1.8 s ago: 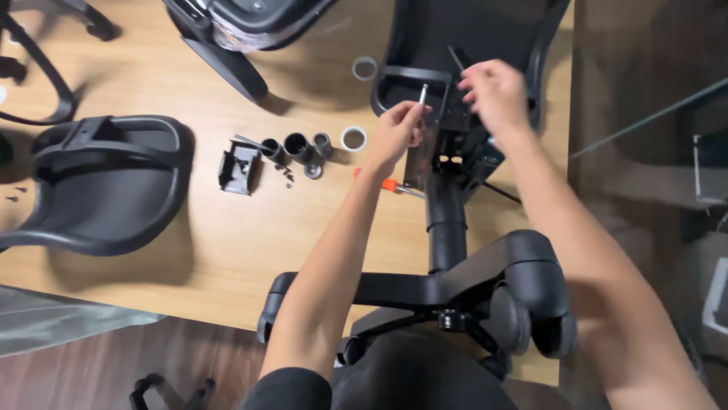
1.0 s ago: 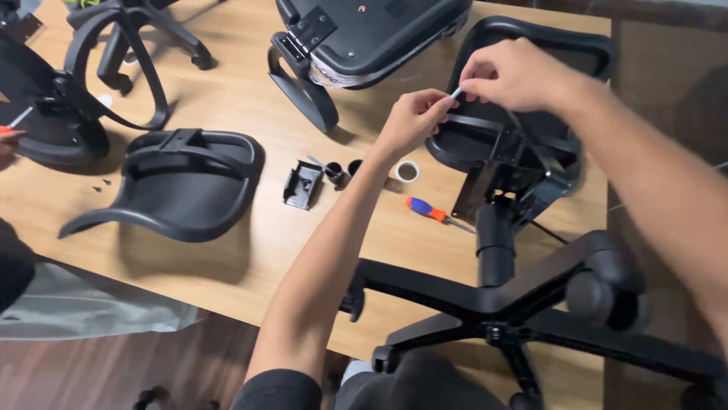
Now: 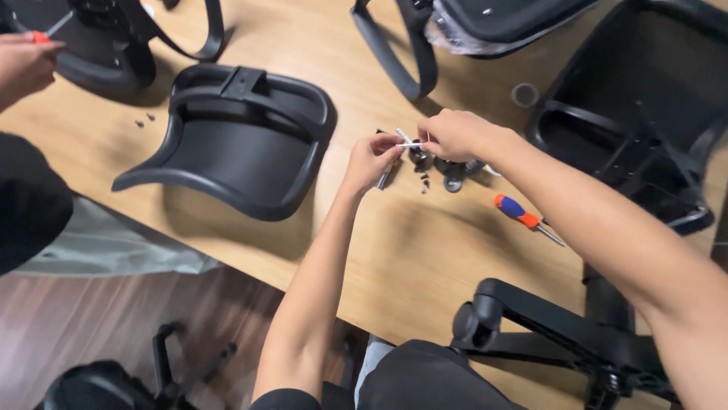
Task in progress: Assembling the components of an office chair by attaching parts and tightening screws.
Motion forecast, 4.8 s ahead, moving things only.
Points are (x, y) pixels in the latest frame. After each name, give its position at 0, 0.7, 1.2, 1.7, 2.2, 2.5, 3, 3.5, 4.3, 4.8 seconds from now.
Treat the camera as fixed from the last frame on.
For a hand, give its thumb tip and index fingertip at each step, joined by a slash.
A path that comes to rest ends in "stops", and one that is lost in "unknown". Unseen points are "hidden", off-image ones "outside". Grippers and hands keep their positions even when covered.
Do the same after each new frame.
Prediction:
silver metal pin: (411, 145) (376, 154) hidden hidden hidden hidden hidden hidden hidden hidden
black L-shaped backrest bracket: (682, 188) (682, 188) (682, 188) (682, 188) (615, 158) (602, 161) (597, 159) (615, 182) (648, 184) (657, 190)
black mesh chair backrest: (637, 97) (637, 97) (637, 97) (637, 97) (637, 97) (637, 97) (637, 97) (610, 85) (639, 58) (646, 36)
left hand: (401, 147)/(403, 141) (372, 162)/(370, 160) (398, 136)/(399, 129) (563, 93)/(571, 89) (661, 176)/(664, 173) (649, 177)/(632, 177) (587, 126)/(575, 127) (535, 146)/(544, 158) (569, 114)/(576, 116) (607, 101)/(620, 93)
right hand: (425, 149)/(428, 144) (394, 150)/(388, 142) (427, 129)/(426, 129) (614, 75)/(611, 71) (662, 173)/(659, 171) (632, 176)/(651, 170) (625, 171)/(645, 155) (660, 140)/(638, 164) (696, 114)/(689, 152) (708, 111)/(691, 146)

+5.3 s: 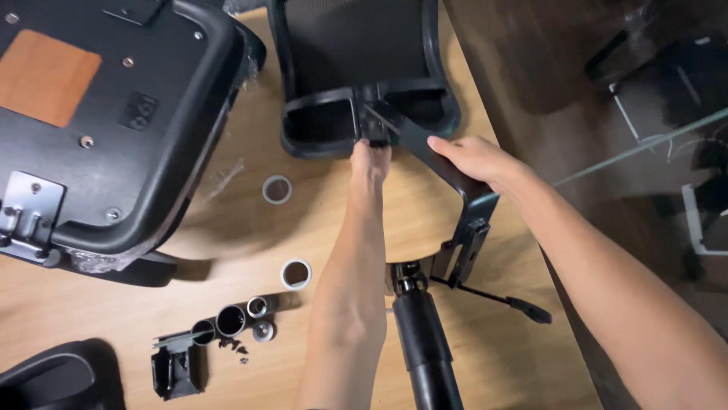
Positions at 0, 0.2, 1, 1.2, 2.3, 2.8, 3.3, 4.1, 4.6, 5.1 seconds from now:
black L-shaped backrest bracket: (466, 186) (463, 187) (468, 180) (471, 186) (483, 192) (479, 189) (480, 194) (481, 191) (483, 197) (473, 165)
black mesh chair backrest: (362, 57) (362, 57) (376, 98) stops
left hand: (364, 133)/(373, 124) (384, 129)/(396, 130) (451, 154)/(454, 144) (458, 167)/(456, 151) (504, 229)/(477, 187) (476, 220)/(469, 195) (480, 232)/(478, 221) (478, 227)/(475, 193) (469, 221)/(469, 219) (452, 213)/(454, 193)
right hand: (431, 140)/(439, 170) (432, 143)/(443, 173) (454, 140)/(469, 155) (459, 161)/(474, 158) (497, 166)/(484, 180) (475, 174)/(465, 190) (480, 185)/(476, 204) (470, 197)/(485, 204) (479, 207)/(470, 216) (468, 172)/(473, 178)

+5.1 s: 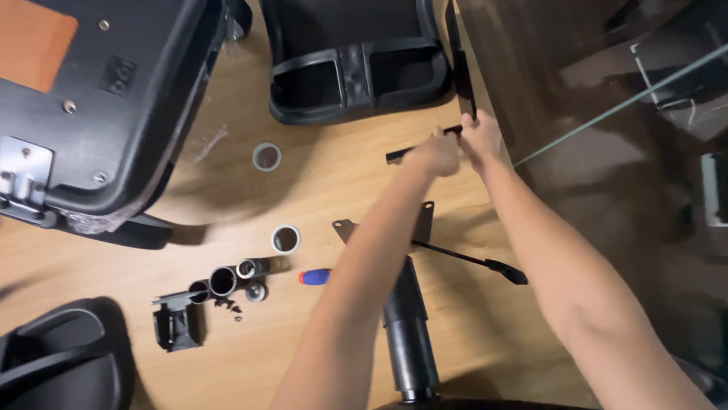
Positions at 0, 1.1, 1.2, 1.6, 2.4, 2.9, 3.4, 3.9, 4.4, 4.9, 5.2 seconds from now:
black L-shaped backrest bracket: (468, 105) (460, 94) (459, 93) (437, 109) stops
five-star wheeled chair base with gas lift and seat plate: (409, 342) (409, 342) (409, 342) (409, 342) (416, 311) (418, 359) (421, 322) (419, 305) (418, 310) (421, 297) (422, 300)
left hand: (447, 157)/(450, 138) (418, 146)/(413, 141) (411, 143)/(412, 142) (397, 157)/(384, 171) (387, 194)/(371, 175) (435, 290)/(444, 271) (412, 238)/(400, 256) (422, 242)/(399, 245) (423, 249)/(419, 271) (407, 238)/(388, 220) (418, 245)/(406, 272)
right hand: (464, 116)/(470, 123) (465, 94)/(480, 74) (468, 86)/(483, 78) (405, 148)/(405, 151) (417, 188)/(415, 174) (441, 259)/(429, 256) (443, 262)/(435, 261) (476, 300)/(475, 301) (412, 254)/(420, 262) (413, 241)/(420, 249) (410, 245)/(424, 228)

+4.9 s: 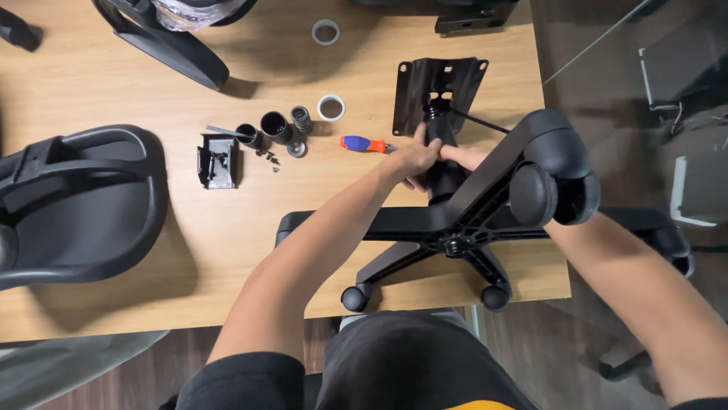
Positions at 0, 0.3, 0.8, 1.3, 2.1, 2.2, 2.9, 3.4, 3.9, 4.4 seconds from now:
five-star wheeled chair base with gas lift and seat plate: (447, 186) (449, 188) (451, 189) (447, 184) (441, 191) (440, 189) (446, 194) (454, 188) (469, 195) (486, 190)
left hand: (439, 139)/(419, 126) (450, 143)/(429, 175) (443, 138)/(432, 124) (437, 135)/(424, 118) (429, 148)/(424, 128) (435, 150)/(422, 129) (460, 147)/(448, 163) (459, 131)/(453, 139) (488, 114)/(468, 101) (530, 80)/(500, 32)
right hand: (442, 147)/(443, 161) (437, 152)/(450, 143) (436, 147)/(445, 129) (436, 147)/(446, 127) (432, 152)/(450, 136) (431, 148)/(448, 137) (447, 149)/(435, 159) (445, 138)/(440, 147) (460, 125)/(471, 132) (485, 91)/(504, 88)

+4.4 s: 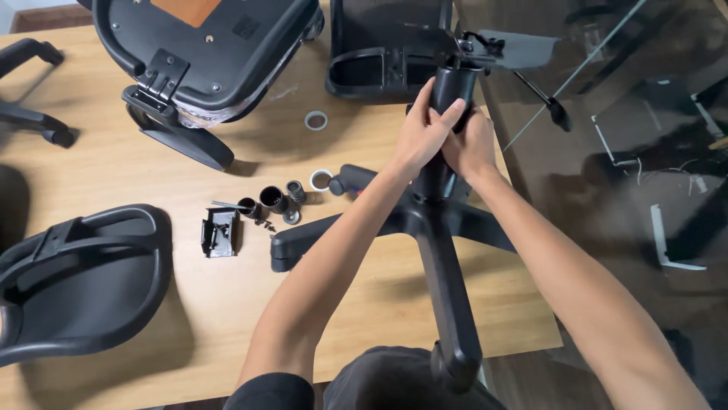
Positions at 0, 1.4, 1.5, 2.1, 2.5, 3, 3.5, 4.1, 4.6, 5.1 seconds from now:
five-star wheeled chair base with gas lift and seat plate: (436, 177) (432, 170) (432, 173) (424, 168) (421, 147) (415, 144) (417, 143) (437, 135) (437, 135) (433, 143)
orange and blue screwdriver: (356, 183) (356, 183) (356, 183) (356, 183) (356, 183) (356, 183) (364, 192) (344, 213) (304, 252) (273, 260)
left hand: (460, 103)/(439, 77) (436, 144)/(438, 134) (431, 146)/(428, 130) (431, 144)/(425, 122) (379, 203)/(386, 193) (382, 218)/(368, 217) (371, 220)/(368, 220) (336, 240)/(337, 238) (289, 274)/(288, 272) (251, 281)/(245, 281)
right hand: (430, 113)/(448, 114) (433, 145)/(434, 130) (432, 148)/(432, 132) (437, 148)/(437, 129) (444, 127)/(443, 113) (442, 115)/(440, 107) (437, 120)/(437, 109) (441, 146)/(459, 159) (379, 224)/(386, 224) (424, 181)/(441, 179)

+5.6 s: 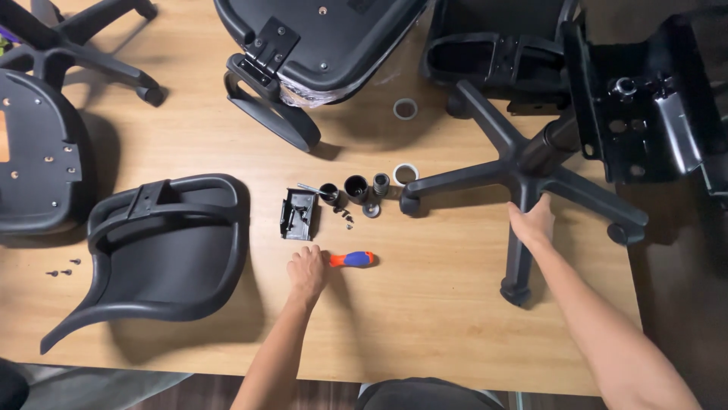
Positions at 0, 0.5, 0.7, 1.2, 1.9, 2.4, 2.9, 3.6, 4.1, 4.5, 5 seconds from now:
five-star wheeled chair base with gas lift and seat plate: (540, 157) (516, 145) (511, 139) (470, 139) (426, 121) (412, 114) (391, 92) stops
orange and blue screwdriver: (346, 260) (357, 246) (357, 243) (350, 246) stops
black chair seat with armrests and plastic wrap: (321, 27) (321, 27) (321, 27) (321, 27) (321, 27) (321, 27) (321, 27) outside outside outside (258, 46)
left hand: (325, 259)/(317, 256) (336, 235)/(328, 229) (336, 237)/(328, 229) (361, 194)/(348, 167) (360, 186)/(353, 168) (341, 167)/(336, 154) (291, 115)/(287, 114) (264, 42)/(240, 44) (268, 49)/(254, 52) (236, 39)/(220, 38) (60, 62)/(162, 55)
right hand: (510, 204)/(547, 191) (489, 188)/(514, 187) (486, 184)/(510, 185) (453, 185)/(480, 181) (400, 168)/(429, 164) (391, 164)/(420, 163) (351, 114)/(364, 127) (363, 82)/(376, 81) (366, 80)/(378, 75) (370, 70)/(376, 66) (392, 62)/(384, 61)

